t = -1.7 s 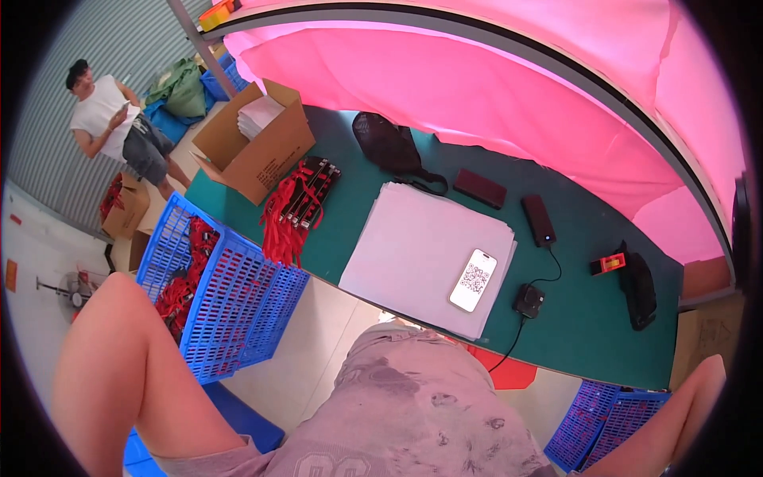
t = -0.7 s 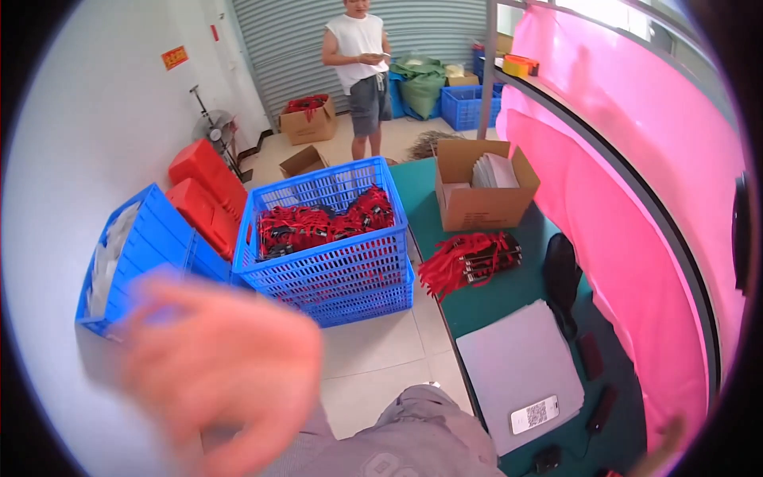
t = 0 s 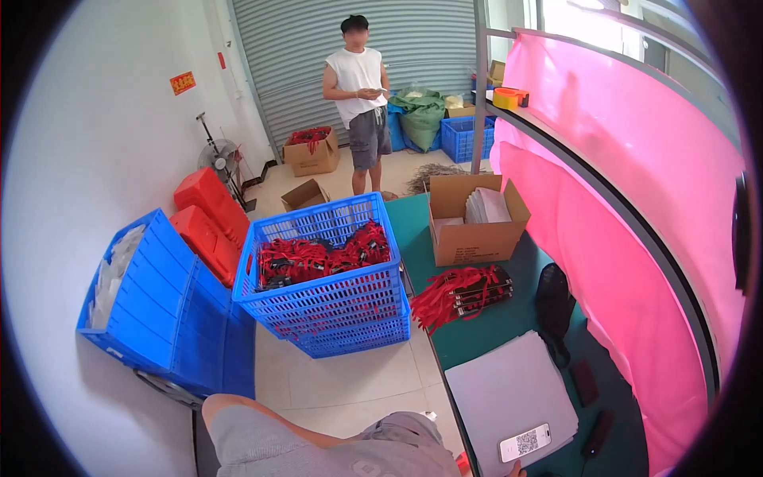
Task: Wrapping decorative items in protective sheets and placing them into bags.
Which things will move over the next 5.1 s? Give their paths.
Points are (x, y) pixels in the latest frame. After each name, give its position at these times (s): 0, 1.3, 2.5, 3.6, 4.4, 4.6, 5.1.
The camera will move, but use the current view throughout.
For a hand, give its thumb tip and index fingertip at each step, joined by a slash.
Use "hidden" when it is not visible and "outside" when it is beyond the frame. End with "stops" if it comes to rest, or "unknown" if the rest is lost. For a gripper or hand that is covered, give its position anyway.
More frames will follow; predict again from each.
white smartphone: (526, 442) (573, 451) hidden hidden hidden hidden hidden
red plastic stool: (463, 463) (463, 463) (463, 463) outside (403, 453) (393, 439) (439, 427)
left hand: (362, 435)/(376, 434) (460, 378)/(475, 386) (366, 378)/(371, 386) (408, 445)/(405, 436) (417, 425)/(422, 414) (389, 419)/(387, 408) (428, 376)/(435, 376)
right hand: (519, 458)/(517, 466) (553, 457)/(569, 466) (473, 448)/(462, 453) outside (425, 471)/outside (390, 468)/(397, 465) (444, 448)/(447, 448)

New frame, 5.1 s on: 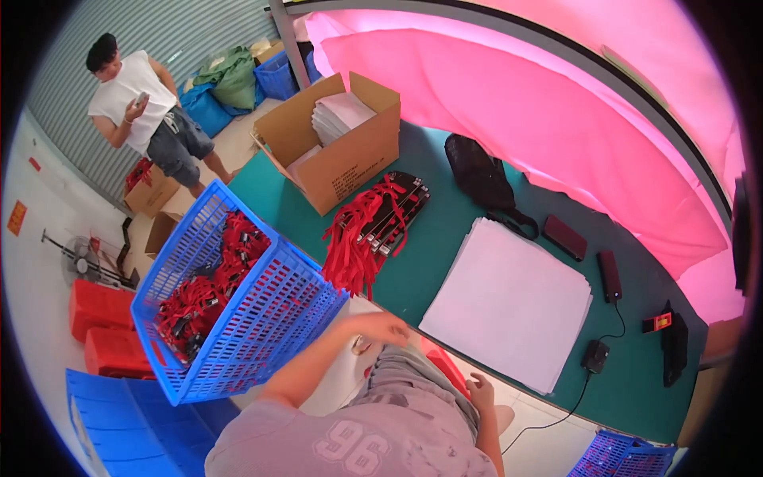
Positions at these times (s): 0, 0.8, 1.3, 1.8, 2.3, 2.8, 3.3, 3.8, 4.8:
bunch of black cards with red ribbons: hidden (362, 214) (443, 277) (532, 264) (557, 259) (547, 257) (538, 249) (540, 259) (557, 266)
left hand: (400, 344)/(405, 335) (378, 184)/(384, 172) (476, 231)/(489, 222) (563, 229)/(564, 222) (571, 229)/(573, 223) (559, 215)/(560, 210) (544, 209)/(548, 204) (548, 213)/(552, 206) (580, 224)/(582, 218)
right hand: (471, 383)/(473, 379) (477, 398)/(480, 388) (552, 326)/(566, 281) (526, 328)/(530, 314) (527, 304)/(549, 295) (502, 282)/(507, 278) (521, 310)/(526, 309) (505, 301)/(572, 289) (522, 293)/(584, 282)

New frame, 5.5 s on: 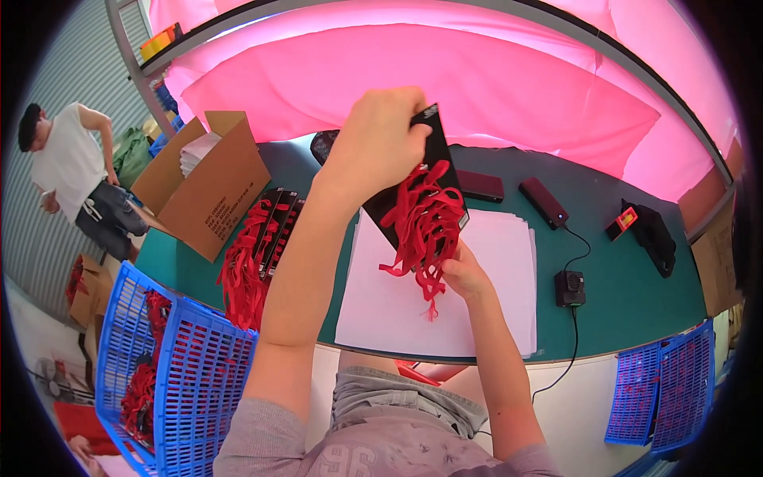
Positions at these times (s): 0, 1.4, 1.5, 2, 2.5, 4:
bunch of black cards with red ribbons: (418, 197) (415, 272) stops
left hand: (418, 129)/(416, 125) (377, 257)/(372, 240) (379, 255)/(372, 240) (418, 278)/(422, 269) (422, 293)/(424, 287) (377, 328)/(385, 307)
right hand: (438, 265)/(428, 226) (478, 302)/(486, 300) (501, 301)/(508, 297) (447, 282)/(450, 281) (435, 284)/(438, 283) (464, 336)/(460, 322)

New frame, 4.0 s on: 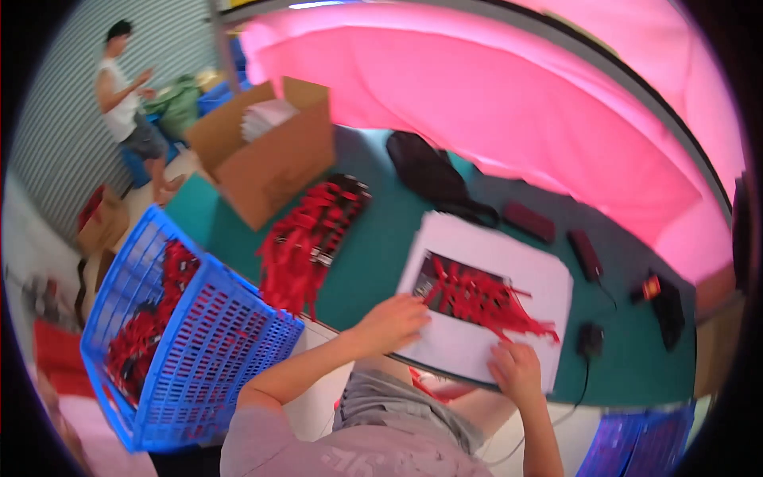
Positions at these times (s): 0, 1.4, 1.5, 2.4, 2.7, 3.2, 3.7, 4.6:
white tissue sheet: (483, 304) (487, 310) (490, 309) (492, 297) (486, 294) (488, 294) stops
left hand: (417, 338)/(432, 320) (423, 301)/(424, 298) (416, 306)/(418, 303) (479, 305)/(472, 291) (517, 397)/(513, 402) (577, 142)/(546, 151) (420, 207)/(426, 182) (478, 324)/(489, 290)
right hand: (494, 364)/(496, 351) (552, 379)/(555, 372) (566, 374)/(567, 368) (561, 333)/(561, 334) (559, 330)/(559, 332) (560, 330)/(560, 333) (562, 333)/(561, 335) (551, 298)/(562, 275)

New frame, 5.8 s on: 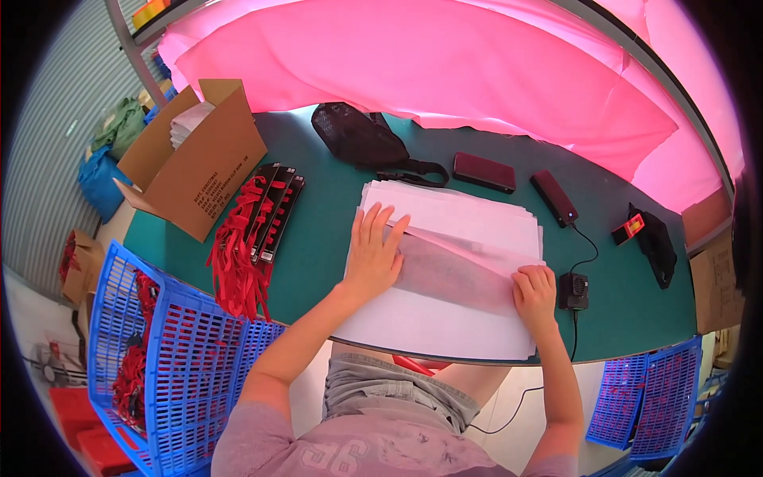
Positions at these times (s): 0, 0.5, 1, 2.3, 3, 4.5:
red tape dispenser: (628, 229) (628, 229) (628, 229) (628, 229) (627, 232) (624, 259)
left hand: (402, 253)/(415, 220) (393, 241)/(406, 228) (391, 249)/(398, 240) (388, 281)/(398, 251) (380, 286)/(390, 257) (380, 285)/(393, 256)
right hand: (520, 280)/(519, 277) (529, 270)/(526, 256) (525, 286)/(523, 275) (546, 300)/(550, 284) (628, 227)/(623, 234) (636, 278)/(633, 278)

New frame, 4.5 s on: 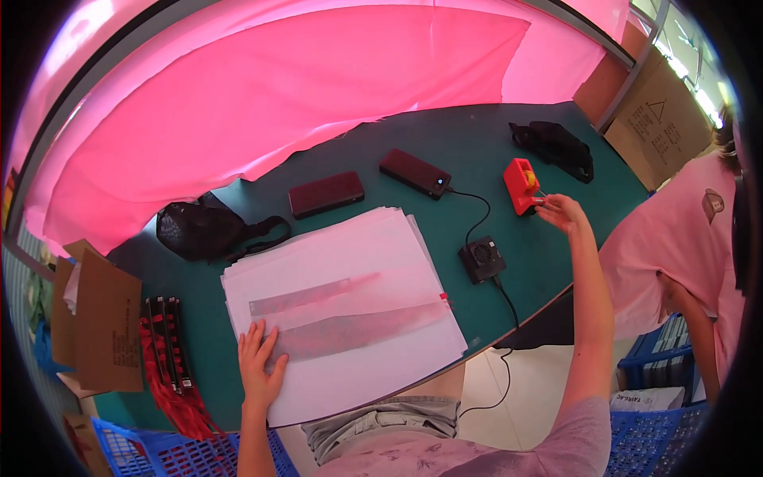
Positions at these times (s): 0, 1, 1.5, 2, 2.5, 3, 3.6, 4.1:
white tissue sheet: (346, 314) (336, 316) (332, 318) (334, 321) (341, 315) (332, 324) (342, 311) (342, 310)
left hand: (286, 359)/(279, 329) (293, 349)/(285, 323) (294, 350)/(284, 323) (297, 347)/(261, 313) (300, 347)/(277, 316) (304, 347)/(271, 310) (408, 330)/(378, 286) (411, 328)/(368, 283)
right hand: (550, 195)/(547, 196) (558, 193)/(554, 192) (532, 211)/(526, 204) (281, 315)/(282, 303) (290, 319)/(301, 314) (457, 265)/(461, 251) (430, 264)/(424, 252) (435, 267)/(433, 266)

